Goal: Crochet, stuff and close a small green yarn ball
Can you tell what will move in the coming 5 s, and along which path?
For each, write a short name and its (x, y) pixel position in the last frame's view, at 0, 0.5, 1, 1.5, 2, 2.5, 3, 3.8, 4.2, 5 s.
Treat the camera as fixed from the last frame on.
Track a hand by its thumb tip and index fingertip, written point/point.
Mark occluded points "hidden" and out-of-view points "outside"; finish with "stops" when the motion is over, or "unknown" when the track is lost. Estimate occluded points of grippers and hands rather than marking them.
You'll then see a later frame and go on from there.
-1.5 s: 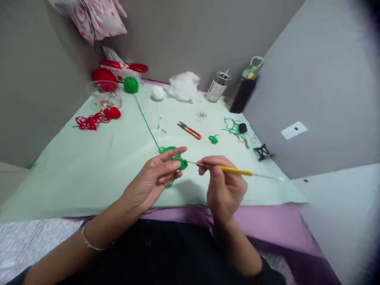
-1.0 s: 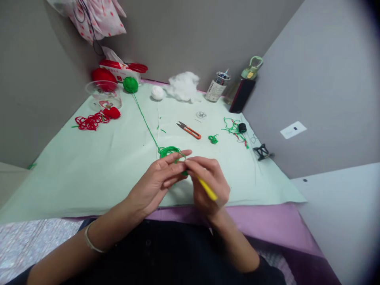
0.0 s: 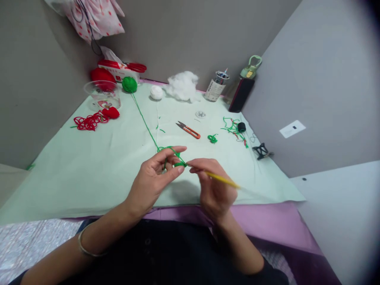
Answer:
yellow-handled crochet hook: (223, 180) (222, 166) (221, 163) (226, 159) (201, 195) (223, 170) (218, 165) (231, 169) (217, 183) (220, 163)
right hand: (197, 171)/(187, 166) (200, 160)/(193, 158) (205, 159)/(196, 158) (210, 159)/(199, 159) (188, 173)/(180, 166) (197, 164)/(189, 159) (203, 160)/(195, 158) (208, 168)/(197, 164) (192, 173)/(183, 165) (200, 161)/(195, 159)

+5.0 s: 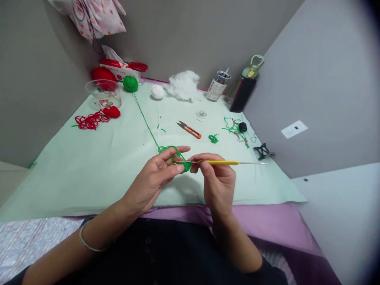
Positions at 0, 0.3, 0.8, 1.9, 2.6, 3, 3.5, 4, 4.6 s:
yellow-handled crochet hook: (221, 162) (227, 158) (236, 170) (222, 163) (222, 179) (230, 161) (235, 168) (224, 157) (203, 205)
small green crochet piece: (186, 166) (184, 166) (184, 162) (187, 166) (179, 163) (184, 162) (183, 160) (185, 165) (181, 160)
left hand: (188, 163)/(191, 148) (186, 163)/(188, 147) (187, 161)/(189, 149) (189, 163)/(191, 151) (185, 164)/(186, 150) (185, 160)/(187, 147) (185, 158)/(189, 150) (186, 163)/(187, 149) (183, 162)/(181, 144)
right hand: (201, 161)/(196, 158) (213, 158)/(205, 159) (211, 164)/(202, 160) (202, 160)/(196, 157) (196, 170)/(187, 165) (212, 158)/(202, 157) (210, 162)/(203, 157) (211, 156)/(202, 158) (185, 178)/(180, 172)

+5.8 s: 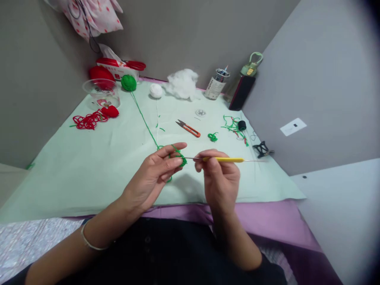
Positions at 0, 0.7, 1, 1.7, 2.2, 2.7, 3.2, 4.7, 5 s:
yellow-handled crochet hook: (226, 160) (214, 183) (230, 162) (220, 158) (225, 162) (221, 161) (229, 163) (225, 162) (226, 160)
right hand: (208, 158)/(200, 156) (191, 170)/(182, 162) (208, 160)/(200, 156) (204, 156)/(197, 155) (206, 161)/(196, 159) (205, 158)/(195, 157) (209, 159)/(201, 156) stops

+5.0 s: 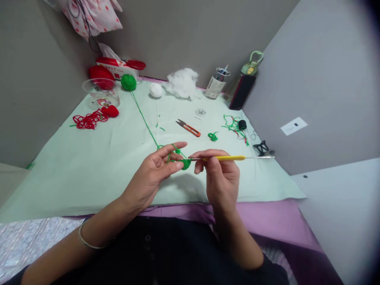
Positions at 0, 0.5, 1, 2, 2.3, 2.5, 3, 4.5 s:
yellow-handled crochet hook: (226, 158) (196, 193) (219, 169) (225, 169) (217, 179) (224, 161) (229, 162) (203, 187)
right hand: (210, 156)/(200, 156) (188, 171)/(178, 166) (195, 164)/(187, 159) (202, 166)/(191, 161) (197, 166)/(189, 161) (208, 157)/(198, 157) (208, 158)/(200, 155) (192, 167)/(185, 160)

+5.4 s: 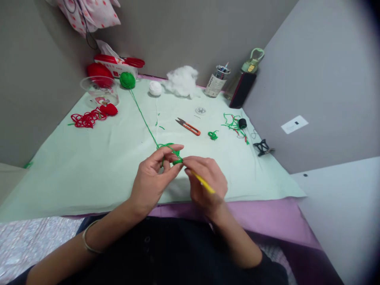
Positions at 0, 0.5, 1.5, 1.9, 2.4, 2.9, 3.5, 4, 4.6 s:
yellow-handled crochet hook: (204, 184) (222, 160) (217, 162) (232, 159) (223, 153) (198, 190) (207, 177) (220, 159) (223, 179)
small green crochet piece: (178, 162) (185, 164) (185, 164) (180, 157) (184, 164) (179, 163) (185, 165) (187, 165) (180, 163)
left hand: (186, 164)/(184, 148) (188, 163)/(188, 146) (188, 161)/(189, 146) (182, 155)/(187, 148) (185, 162)/(188, 149) (187, 163)/(185, 146) (188, 161)/(189, 147) (189, 164)/(190, 149) (183, 164)/(185, 150)
right hand: (187, 170)/(179, 163) (205, 156)/(195, 154) (200, 157)/(191, 156) (212, 156)/(202, 154) (211, 151)/(201, 154) (187, 171)/(179, 163) (192, 166)/(185, 159) (204, 156)/(195, 155) (201, 170)/(190, 162)

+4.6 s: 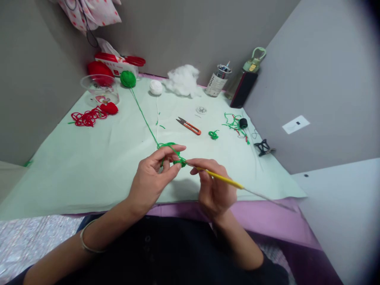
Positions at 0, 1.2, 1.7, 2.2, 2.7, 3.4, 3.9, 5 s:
yellow-handled crochet hook: (224, 179) (228, 157) (231, 176) (201, 190) (225, 155) (227, 178) (212, 188) (217, 199)
right hand: (201, 170)/(190, 162) (212, 158)/(206, 157) (204, 165)/(196, 159) (191, 168)/(184, 161) (207, 155)/(200, 155) (201, 171)/(193, 166) (193, 173)/(185, 170) (191, 176)/(183, 172)

